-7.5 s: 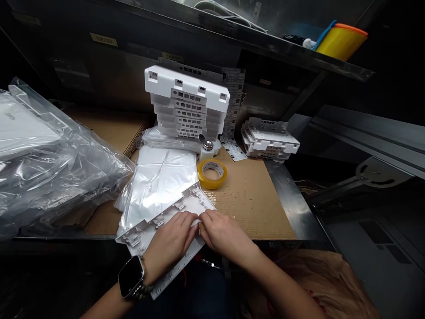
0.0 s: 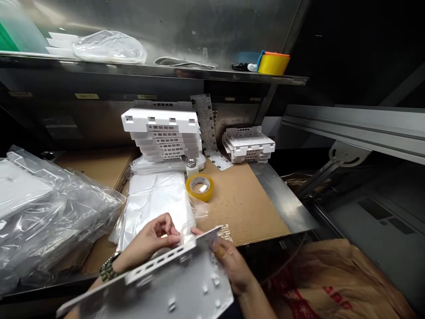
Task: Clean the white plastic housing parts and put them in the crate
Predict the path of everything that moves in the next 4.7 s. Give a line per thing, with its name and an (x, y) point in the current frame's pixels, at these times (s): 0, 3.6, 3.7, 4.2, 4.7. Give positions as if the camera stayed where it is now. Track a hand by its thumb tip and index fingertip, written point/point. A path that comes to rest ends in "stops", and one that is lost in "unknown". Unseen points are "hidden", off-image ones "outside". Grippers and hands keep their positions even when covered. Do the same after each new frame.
white plastic housing: (166, 284) (271, 197) stops
white plastic housing: hidden outside (369, 120) (120, 247) (134, 255)
clear plastic bag: (159, 208) (280, 207) stops
right hand: (215, 240)/(201, 239) outside outside (211, 221)/(208, 202) (206, 229)/(205, 213)

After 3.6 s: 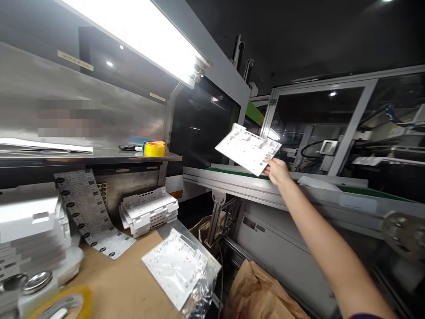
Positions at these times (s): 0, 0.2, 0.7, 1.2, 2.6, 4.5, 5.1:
white plastic housing: (248, 149) (198, 192) hidden hidden hidden hidden hidden
small white wipe: (58, 314) (58, 314) (58, 314) (58, 314) outside outside outside
right hand: (256, 160)/(258, 159) (232, 189)/(227, 186) outside outside outside unknown

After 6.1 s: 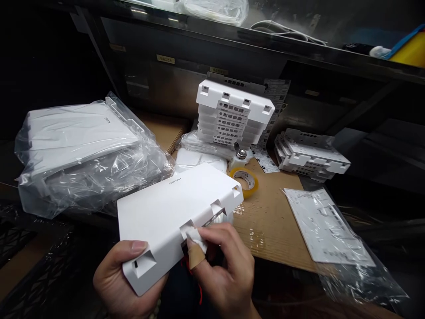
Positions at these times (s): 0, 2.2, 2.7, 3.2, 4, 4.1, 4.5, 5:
white plastic housing: hidden (201, 216) (190, 217) (205, 223) (203, 229) (213, 230) (221, 226) (227, 222)
small white wipe: (195, 237) (290, 242) (285, 225) (281, 220) (298, 225) (308, 229) (306, 226) (302, 232)
right hand: (191, 243)/(192, 236) (297, 243)/(287, 241) (290, 225)/(275, 220) (282, 221)/(274, 215) (300, 228)/(296, 221) (310, 230)/(303, 223) (309, 227)/(302, 222) (309, 230)/(292, 223)

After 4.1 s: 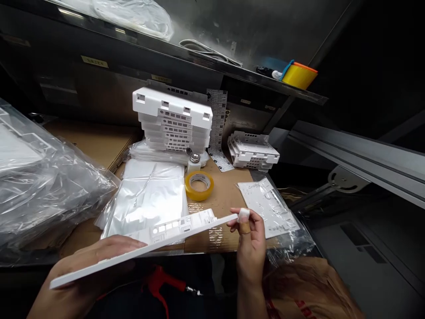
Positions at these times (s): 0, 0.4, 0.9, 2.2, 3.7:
white plastic housing: (149, 244) (162, 236) (168, 230) (143, 218) (136, 251)
small white wipe: (244, 215) (242, 213) (239, 219) (207, 224) (204, 195)
left hand: (133, 260)/(137, 256) (136, 255)/(144, 250) (77, 222)/(123, 200) (85, 224)/(111, 209) (83, 267)/(79, 243)
right hand: (243, 216)/(241, 212) (241, 214)/(240, 210) (239, 217)/(229, 214) (199, 233)/(196, 228) (209, 200)/(204, 193)

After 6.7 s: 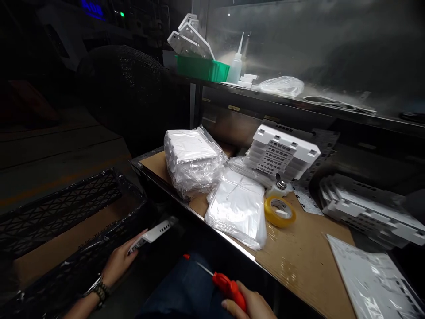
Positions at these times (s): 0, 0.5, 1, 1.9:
white plastic housing: (153, 235) (179, 246) (227, 267) (320, 297)
red air blow gun: (228, 287) hidden hidden (242, 280)

